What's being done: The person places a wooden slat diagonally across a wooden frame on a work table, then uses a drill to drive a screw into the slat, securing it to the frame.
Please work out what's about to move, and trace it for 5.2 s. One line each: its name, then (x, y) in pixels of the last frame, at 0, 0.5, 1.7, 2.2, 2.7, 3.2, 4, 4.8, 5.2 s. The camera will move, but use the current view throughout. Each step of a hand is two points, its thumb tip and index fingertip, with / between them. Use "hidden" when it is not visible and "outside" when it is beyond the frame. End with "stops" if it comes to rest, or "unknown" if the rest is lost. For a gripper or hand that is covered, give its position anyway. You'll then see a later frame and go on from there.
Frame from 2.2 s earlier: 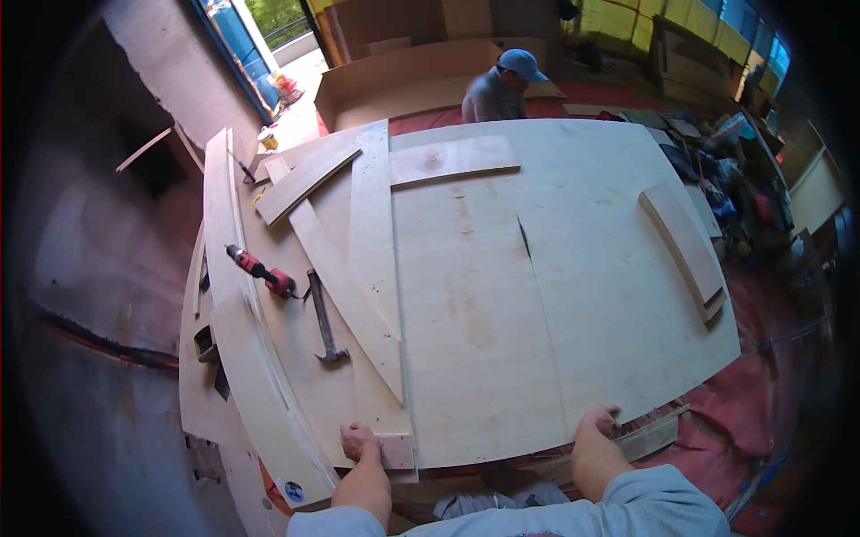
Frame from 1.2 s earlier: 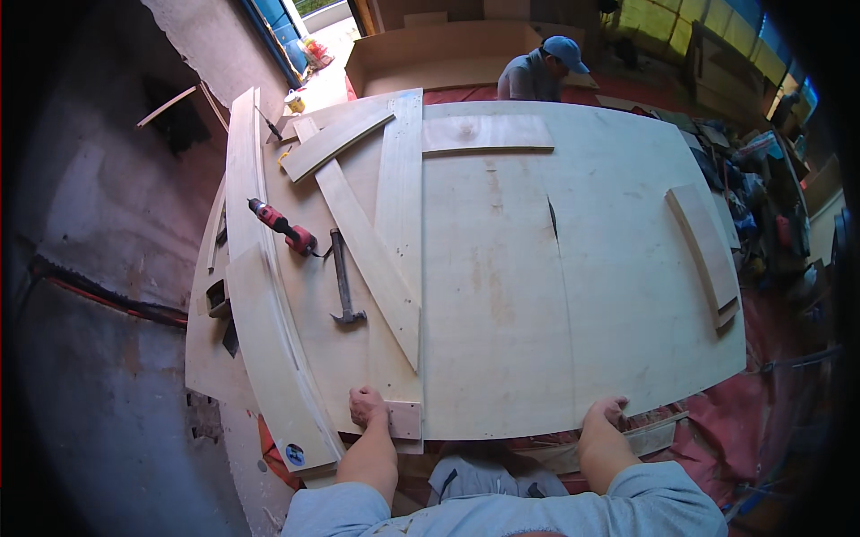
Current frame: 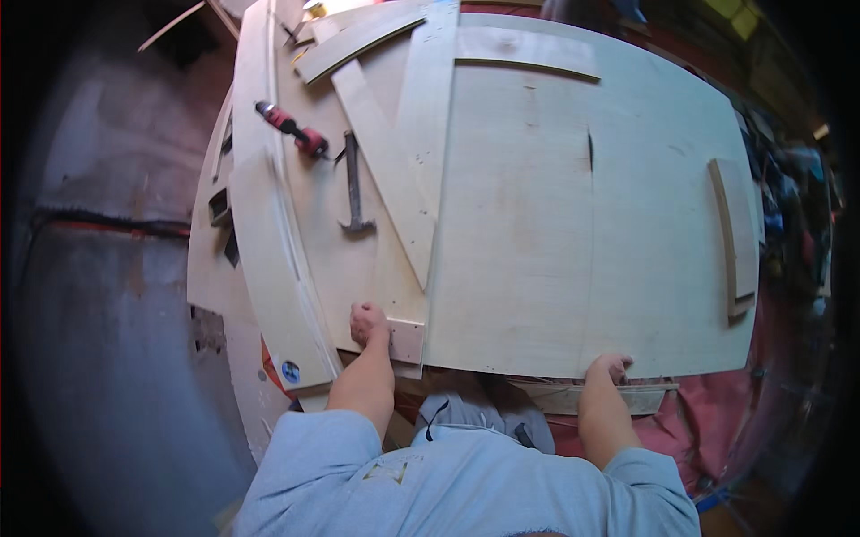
left hand: (363, 307)/(363, 313) (366, 304)/(367, 311) (361, 304)/(360, 310) (359, 307)/(360, 313) (366, 310)/(366, 314) (366, 308)/(366, 313) (262, 224)/(258, 215) unknown
right hand: (628, 357)/(625, 372) (636, 358)/(623, 379) (629, 363)/(619, 377) (626, 360)/(621, 371) (621, 355)/(618, 358) (618, 351)/(619, 361) (618, 351)/(623, 359) (602, 355)/(609, 360) (597, 360)/(604, 364)

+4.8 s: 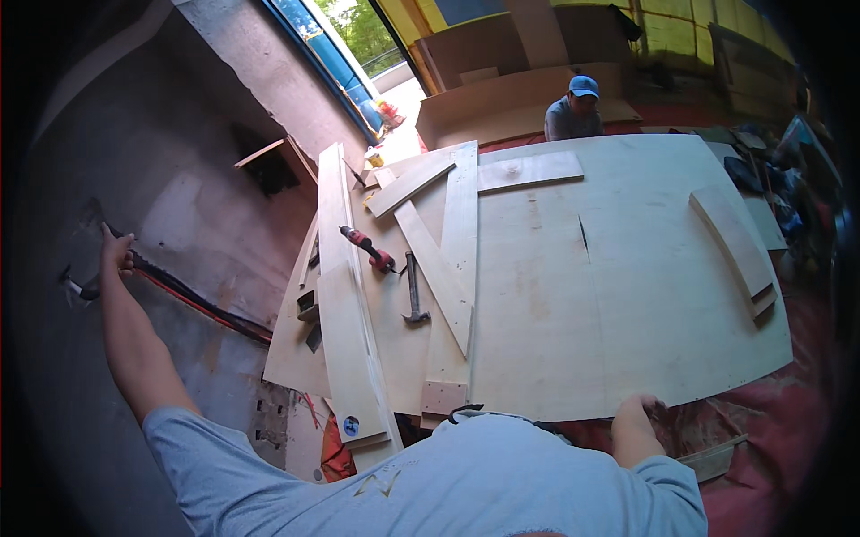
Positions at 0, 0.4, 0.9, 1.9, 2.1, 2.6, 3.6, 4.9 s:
left hand: (129, 235)/(104, 227) (242, 321)/(240, 316) (438, 378)/(419, 376) (425, 382)/(418, 390) (426, 384)/(418, 391) (424, 376)/(418, 386) (422, 404)/(417, 406) (410, 400)/(413, 400)
right hand: (640, 413)/(650, 416) (636, 418)/(645, 422) (639, 432)/(648, 437) (652, 415)/(655, 426) (640, 431)/(648, 435) (634, 425)/(642, 426) (649, 410)/(644, 415) (630, 424)/(643, 427)

